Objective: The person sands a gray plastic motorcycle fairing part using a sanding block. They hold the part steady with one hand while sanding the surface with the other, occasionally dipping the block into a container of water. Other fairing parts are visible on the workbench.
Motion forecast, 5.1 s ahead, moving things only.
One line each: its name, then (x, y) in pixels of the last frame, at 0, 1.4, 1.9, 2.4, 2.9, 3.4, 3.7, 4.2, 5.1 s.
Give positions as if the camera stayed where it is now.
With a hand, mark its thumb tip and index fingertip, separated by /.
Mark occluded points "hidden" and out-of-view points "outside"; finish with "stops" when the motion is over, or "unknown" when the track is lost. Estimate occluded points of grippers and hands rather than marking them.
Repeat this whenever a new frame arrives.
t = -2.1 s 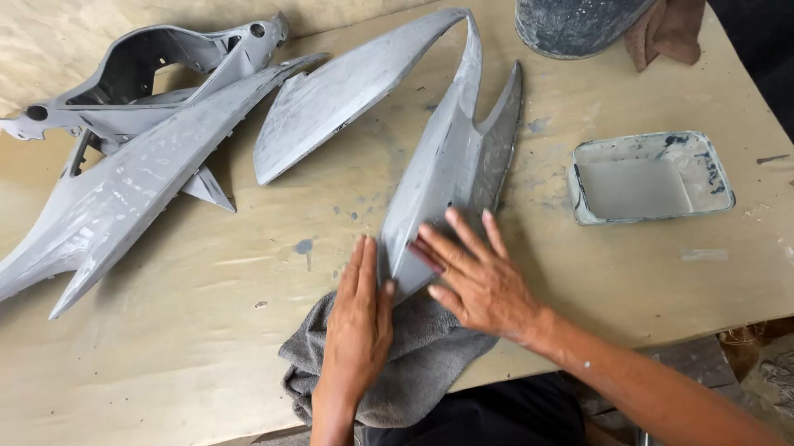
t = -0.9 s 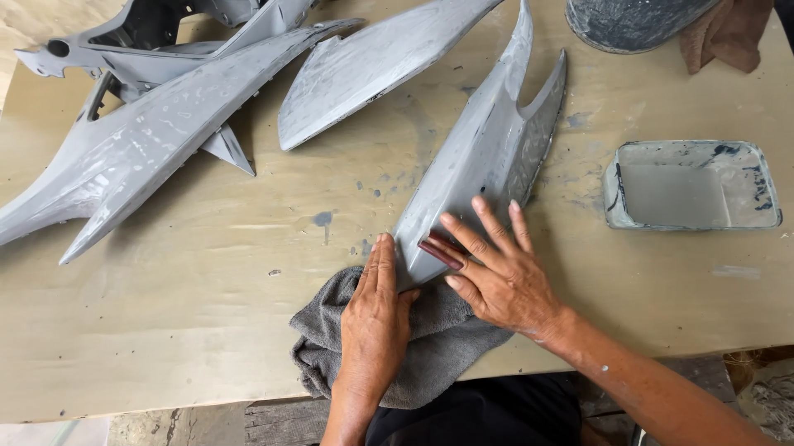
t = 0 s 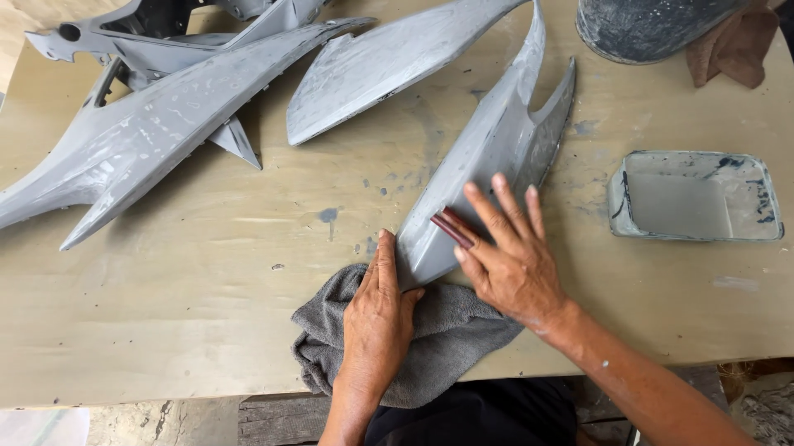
small maroon sanding block: (453, 229) (446, 273) (455, 272) (479, 260) (482, 251) (474, 232) (443, 276) (439, 274) (453, 244)
left hand: (415, 295)/(379, 237) (415, 294)/(381, 237) (414, 296)/(383, 237) (415, 297)/(384, 239) (414, 296)/(388, 241) (412, 295)/(394, 239) stops
right hand: (462, 249)/(453, 221) (456, 292)/(438, 258) (463, 290)/(455, 264) (482, 283)/(473, 256) (488, 269)/(478, 244) (480, 248)/(469, 217) (454, 290)/(434, 269) (448, 289)/(429, 264) (459, 261)/(444, 231)

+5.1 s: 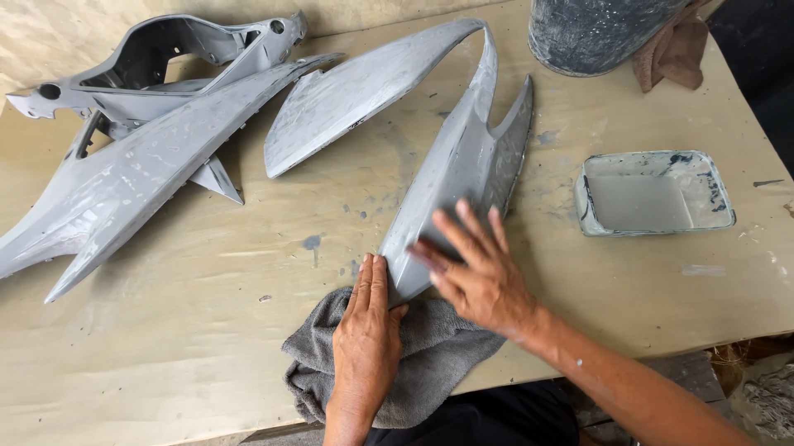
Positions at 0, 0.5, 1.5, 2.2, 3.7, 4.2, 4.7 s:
small maroon sanding block: (428, 256) (436, 209) (430, 235) (419, 280) (459, 166) (457, 160) (473, 166)
left hand: (397, 310)/(373, 258) (397, 312)/(375, 259) (399, 310)/(352, 255) (397, 311)/(360, 255) (406, 310)/(385, 253) (441, 228)/(415, 188) (447, 226)/(419, 182)
right hand: (435, 273)/(418, 245) (444, 230)/(434, 214) (437, 250)/(428, 232) (429, 295)/(414, 272) (465, 184)/(457, 168) (461, 178)/(455, 160) (476, 183)/(469, 168)

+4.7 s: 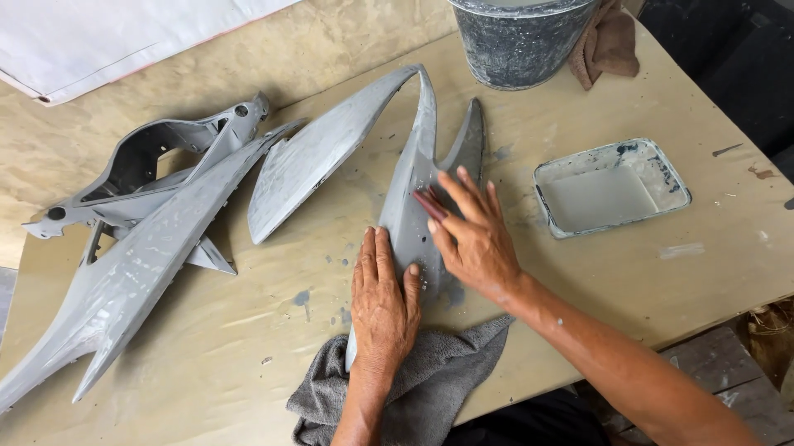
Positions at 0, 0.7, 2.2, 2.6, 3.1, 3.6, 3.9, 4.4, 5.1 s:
small maroon sanding block: (431, 204) (435, 220) (425, 164) (430, 185) (436, 191) (435, 242) (434, 259) (431, 279) (438, 261)
left hand: (415, 265)/(382, 229) (426, 275)/(379, 233) (426, 275)/(379, 233) (428, 277)/(380, 235) (424, 272)/(379, 236) (413, 271)/(379, 236) (410, 271)/(378, 237) stops
right hand: (435, 220)/(428, 206) (440, 240)/(437, 228) (432, 179)/(431, 173) (436, 203)/(432, 194) (442, 209)/(438, 198) (437, 259)/(437, 247) (433, 281)/(435, 277) (432, 302)/(428, 276) (439, 280)/(434, 253)

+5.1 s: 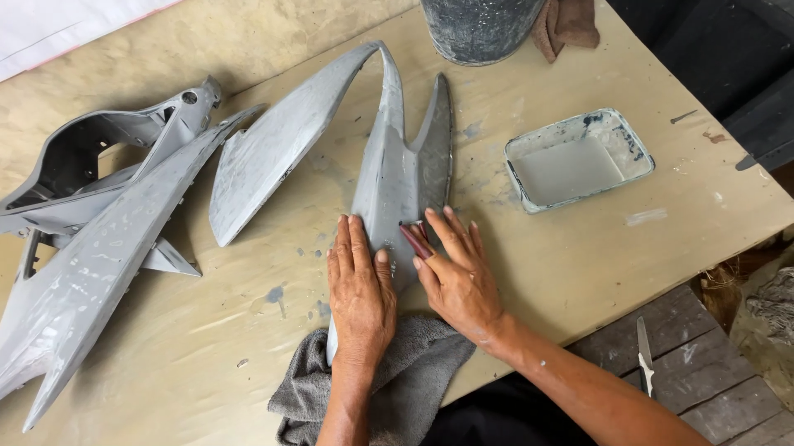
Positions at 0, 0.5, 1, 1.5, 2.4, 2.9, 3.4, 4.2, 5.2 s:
small maroon sanding block: (417, 239) (419, 231) (413, 243) (411, 248) (414, 227) (412, 211) (408, 184) (404, 162) (395, 155)
right hand: (419, 259)/(412, 232) (420, 252)/(415, 229) (419, 263)/(411, 246) (416, 267)/(409, 253) (414, 247)/(409, 230) (414, 230)/(409, 214) (409, 203)/(407, 189) (407, 182)/(407, 173) (401, 174)/(397, 163)

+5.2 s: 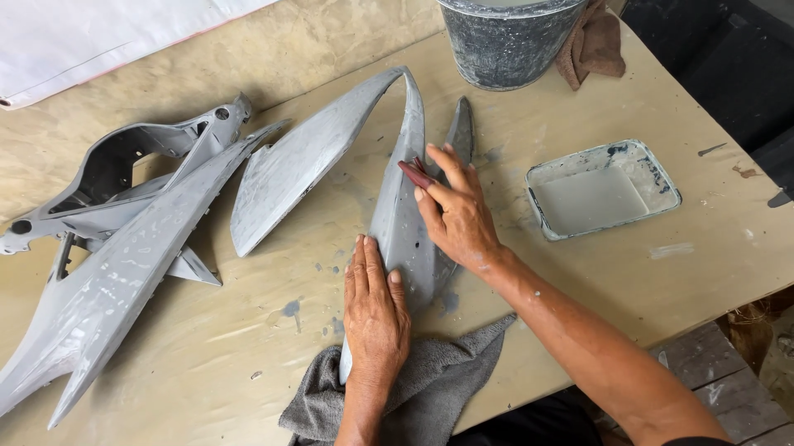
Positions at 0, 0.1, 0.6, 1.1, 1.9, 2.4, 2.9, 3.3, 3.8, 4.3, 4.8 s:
small maroon sanding block: (416, 175) (418, 190) (415, 204) (417, 211) (427, 181) (421, 200) (427, 193) (427, 199) (426, 193) (428, 185) (427, 180)
right hand: (421, 194)/(417, 183) (417, 212)/(420, 207) (417, 225)/(410, 206) (419, 234)/(412, 211) (431, 200)/(425, 186) (423, 220)/(416, 206) (429, 213)/(425, 202) (430, 220)/(426, 207) (429, 214)/(425, 200) (428, 205)/(428, 199) (429, 203)/(428, 194)

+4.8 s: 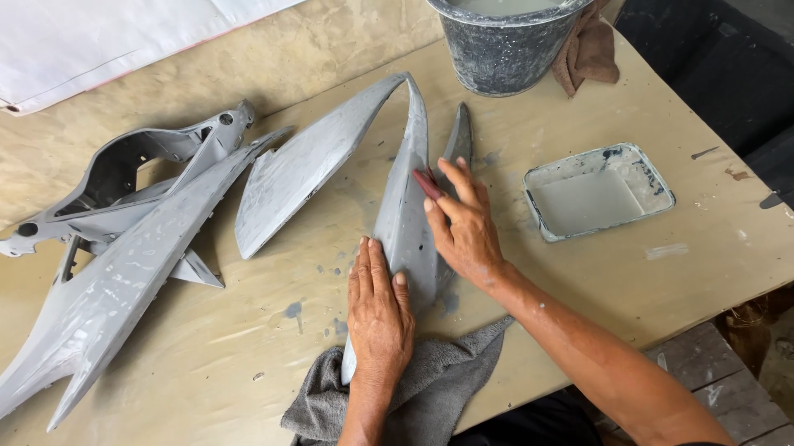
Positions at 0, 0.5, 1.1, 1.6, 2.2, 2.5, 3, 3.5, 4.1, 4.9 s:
small maroon sanding block: (427, 183) (422, 193) (424, 204) (424, 204) (426, 187) (420, 213) (504, 165) (548, 184) (587, 201) (433, 276)
left hand: (401, 275)/(373, 243) (401, 275)/(373, 244) (401, 276)/(373, 244) (401, 275)/(372, 244) (399, 273)/(372, 243) (402, 275)/(372, 242) (427, 273)/(397, 234) (594, 222)/(577, 205) (595, 226)/(581, 226) (376, 264)/(363, 233)
right hand: (429, 205)/(428, 196) (421, 214)/(423, 211) (428, 224)/(421, 209) (427, 223)/(422, 210) (428, 207)/(423, 195) (424, 232)/(415, 212) (511, 182)/(502, 173) (600, 216)/(594, 210) (594, 210)/(600, 213) (433, 314)/(428, 267)

